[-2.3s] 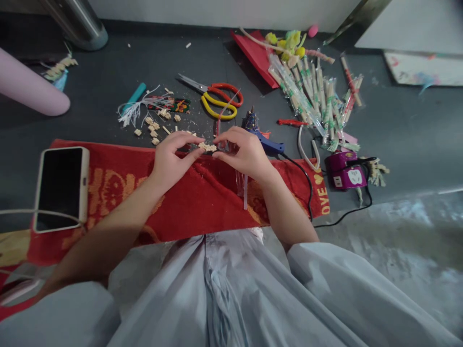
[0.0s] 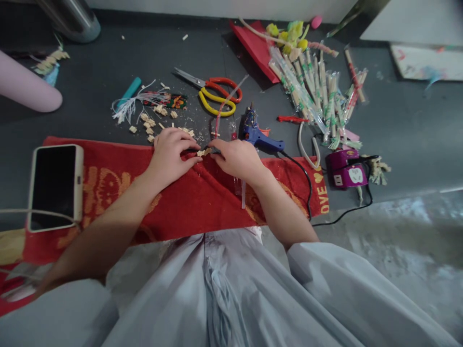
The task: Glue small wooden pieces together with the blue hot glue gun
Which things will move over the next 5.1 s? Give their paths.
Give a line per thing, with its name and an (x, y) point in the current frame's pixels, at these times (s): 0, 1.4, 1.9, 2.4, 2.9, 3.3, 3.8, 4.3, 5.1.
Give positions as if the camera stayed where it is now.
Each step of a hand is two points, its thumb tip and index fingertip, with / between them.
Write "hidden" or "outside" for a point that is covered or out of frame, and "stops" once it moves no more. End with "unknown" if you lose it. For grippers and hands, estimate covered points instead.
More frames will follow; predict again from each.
right hand: (216, 154)/(210, 147) (222, 154)/(203, 152) (229, 145)/(209, 141) (216, 153)/(208, 143) (216, 152)/(207, 147) (215, 153)/(206, 147) (214, 150)/(205, 146) (208, 151)/(204, 147) (210, 145)/(205, 139)

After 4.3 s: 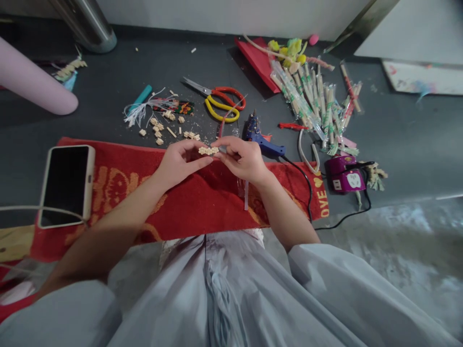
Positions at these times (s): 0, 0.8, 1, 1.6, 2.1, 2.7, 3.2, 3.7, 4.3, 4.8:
glued strip of small wooden pieces: (208, 150) (210, 147) (211, 146) (214, 166) (216, 179) (217, 180) (216, 175) (205, 145) (209, 147) (205, 151)
small wooden piece: hidden hidden hidden (192, 142) (192, 142) (198, 139) (221, 142) (221, 143) (217, 145) (215, 148)
left hand: (216, 161)/(209, 152) (216, 161)/(209, 152) (216, 160)/(209, 153) (217, 173)/(211, 174) (216, 184)/(208, 186) (218, 185)/(210, 187) (219, 182)/(213, 183) (213, 152)/(202, 153) (214, 153)/(208, 155) (213, 156)/(208, 150)
right hand: (215, 153)/(210, 150) (217, 147)/(211, 142) (217, 148)/(212, 143) (216, 156)/(211, 157) (210, 156)/(208, 151) (198, 141)/(195, 137) (218, 146)/(221, 139) (216, 149)/(215, 141) (214, 148)/(210, 144) (213, 150)/(208, 147)

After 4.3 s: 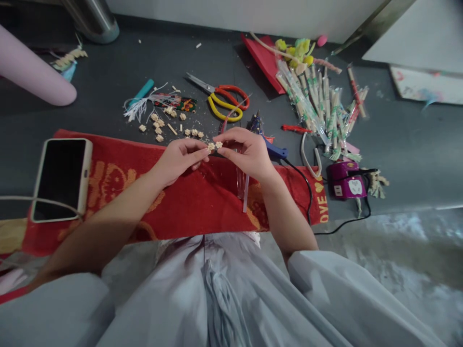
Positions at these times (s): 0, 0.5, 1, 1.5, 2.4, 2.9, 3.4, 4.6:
left hand: (215, 152)/(209, 154) (214, 156)/(209, 149) (214, 158)/(210, 153) (214, 159)/(209, 152) (215, 156)/(209, 150) (215, 154)/(209, 147) (214, 160)/(210, 147) (207, 146)/(209, 142)

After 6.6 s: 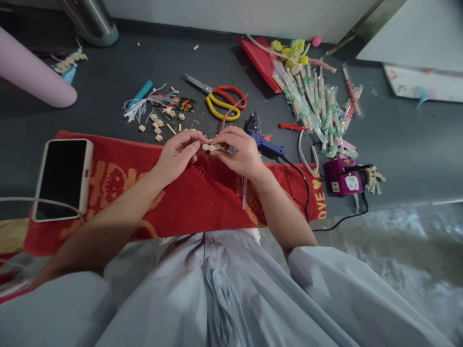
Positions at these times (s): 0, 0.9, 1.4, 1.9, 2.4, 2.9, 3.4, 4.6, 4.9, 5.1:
left hand: (200, 144)/(205, 144) (190, 133)/(195, 141) (204, 147)/(204, 148) (204, 144)/(199, 149) (201, 146)/(198, 149) (202, 149)/(200, 151) (204, 150)/(200, 150) (206, 145)/(201, 148) (209, 146)/(203, 148) (211, 146)/(205, 148)
right hand: (210, 151)/(209, 146) (210, 151)/(213, 147) (210, 152)/(212, 147) (224, 152)/(206, 148) (234, 145)/(217, 137) (214, 150)/(213, 144) (214, 150)/(211, 141) (216, 141)/(216, 139) (215, 143)/(218, 138) (216, 147)/(217, 140)

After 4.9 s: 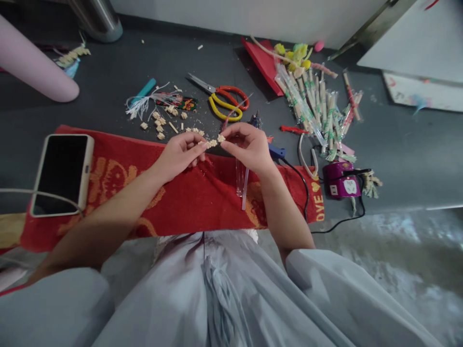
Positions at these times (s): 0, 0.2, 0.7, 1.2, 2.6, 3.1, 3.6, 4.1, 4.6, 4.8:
glued strip of small wooden pieces: (211, 144) (212, 145) (211, 147) (211, 149) (211, 150) (211, 149) (211, 149) (209, 153) (205, 164) (206, 163)
small wooden piece: (221, 139) (221, 141) (222, 144) (222, 147) (222, 147) (222, 147) (222, 147) (220, 152) (217, 161) (218, 161)
left hand: (211, 145)/(205, 147) (213, 146)/(207, 147) (216, 148)/(209, 150) (214, 152)/(209, 150) (214, 152)/(209, 151) (215, 153)/(209, 152) (215, 152)/(210, 151) (212, 156)/(210, 153) (206, 167)/(210, 160) (206, 167)/(209, 161)
right hand: (217, 142)/(220, 138) (218, 147)/(219, 140) (219, 149)/(220, 143) (220, 151)/(221, 147) (221, 151)/(221, 147) (221, 151)/(221, 146) (220, 150)/(220, 146) (220, 155)/(218, 153) (222, 162)/(215, 164) (224, 161)/(217, 163)

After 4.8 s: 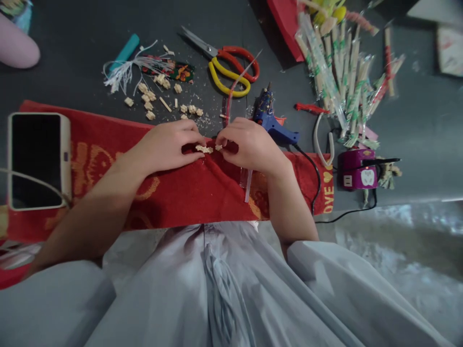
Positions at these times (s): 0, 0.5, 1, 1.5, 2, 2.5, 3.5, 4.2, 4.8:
right hand: (225, 148)/(217, 150) (224, 146)/(219, 149) (222, 146)/(219, 149) (224, 143)/(219, 146) (226, 143)/(220, 146) (226, 143)/(220, 145) (226, 142)/(217, 145) (225, 142)/(216, 145) (228, 142)/(216, 138)

